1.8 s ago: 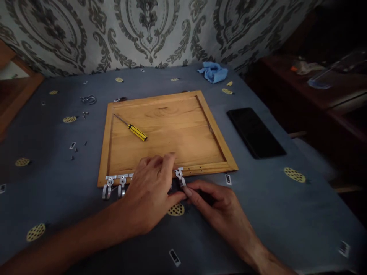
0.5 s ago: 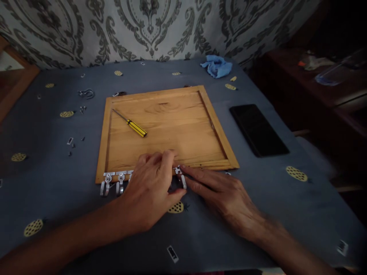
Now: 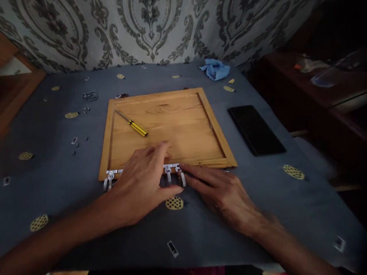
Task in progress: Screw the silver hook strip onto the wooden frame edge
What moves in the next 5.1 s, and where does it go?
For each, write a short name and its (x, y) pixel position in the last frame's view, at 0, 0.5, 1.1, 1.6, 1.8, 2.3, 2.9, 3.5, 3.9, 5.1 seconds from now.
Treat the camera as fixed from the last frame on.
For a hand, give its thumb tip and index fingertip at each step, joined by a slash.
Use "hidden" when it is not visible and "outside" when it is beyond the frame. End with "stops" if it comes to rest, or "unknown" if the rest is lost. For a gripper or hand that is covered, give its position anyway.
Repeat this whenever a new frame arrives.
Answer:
yellow and black screwdriver: (132, 125) (132, 125) (132, 125) (132, 125) (132, 125) (132, 125) (132, 125) (132, 125) (132, 125) (181, 114)
single silver hook: (181, 175) (180, 176) (179, 175) (178, 176) (178, 176) (179, 177) (179, 177) (189, 169) (192, 171) (192, 171)
left hand: (177, 185)/(174, 147) (179, 186)/(178, 154) (155, 158)/(152, 132) (113, 145)/(110, 136) (157, 184)/(153, 154) (169, 187)/(167, 158) (168, 185)/(164, 159) (168, 184)/(163, 162) (169, 185)/(164, 162) (168, 186)/(162, 166)
right hand: (195, 181)/(178, 177) (187, 187)/(176, 177) (187, 185)/(174, 177) (188, 183)/(179, 179) (187, 184)/(179, 180) (189, 185)/(177, 180) (188, 186)/(178, 180) (196, 176)/(188, 169) (202, 154)/(198, 152) (184, 104)/(195, 102)

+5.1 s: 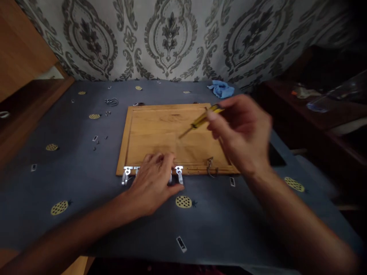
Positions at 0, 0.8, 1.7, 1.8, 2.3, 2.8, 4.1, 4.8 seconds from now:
yellow and black screwdriver: (198, 122) (201, 152) (190, 153) (189, 153) (188, 153) (197, 156) (194, 155) (200, 158)
right hand: (203, 114)/(211, 113) (212, 146)/(217, 144) (189, 155)/(185, 148) (186, 154)/(185, 147) (182, 154)/(186, 147) (195, 151)/(201, 147) (192, 152)/(192, 145) (199, 153)/(204, 145)

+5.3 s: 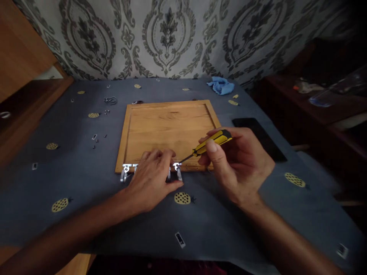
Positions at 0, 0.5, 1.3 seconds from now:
yellow and black screwdriver: (202, 148) (203, 144) (163, 136)
left hand: (179, 181)/(175, 161) (174, 177)/(170, 153) (125, 134)/(124, 129)
right hand: (205, 142)/(209, 139) (209, 136)/(214, 134) (174, 131)/(176, 128)

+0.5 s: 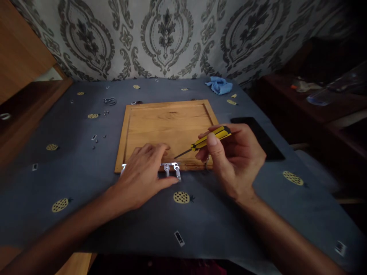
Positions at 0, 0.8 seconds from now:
yellow and black screwdriver: (201, 144) (161, 136)
left hand: (173, 176)/(169, 153) (124, 134)/(123, 129)
right hand: (206, 135)/(211, 134) (172, 130)/(175, 128)

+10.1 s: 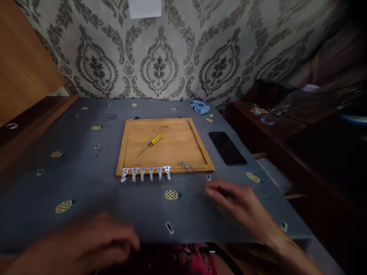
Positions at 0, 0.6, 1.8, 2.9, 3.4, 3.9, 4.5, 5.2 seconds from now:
single silver hook: (186, 166) (183, 169) (177, 169) stops
right hand: (206, 197)/(207, 202) (183, 175)/(186, 180) (179, 176)/(179, 181) (181, 176)/(179, 183) (181, 175)/(179, 182) (185, 173)/(177, 169) stops

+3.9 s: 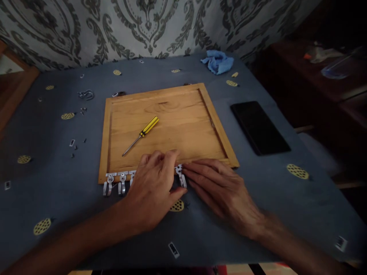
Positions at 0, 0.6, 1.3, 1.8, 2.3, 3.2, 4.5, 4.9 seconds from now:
single silver hook: (181, 175) (181, 175) (181, 176) (181, 175) (181, 175) (179, 182) (179, 187) (179, 180)
left hand: (179, 184)/(182, 157) (179, 185)/(181, 158) (182, 188)/(182, 158) (181, 185)/(180, 158) (181, 185)/(180, 157) (187, 186)/(179, 161) (186, 187)/(179, 164) (181, 183)/(176, 164)
right hand: (193, 181)/(180, 174) (192, 182)/(179, 175) (193, 183)/(179, 176) (195, 181)/(181, 173) (212, 171)/(200, 176) (153, 136)/(148, 133) (84, 127)/(78, 130) (179, 141)/(181, 133)

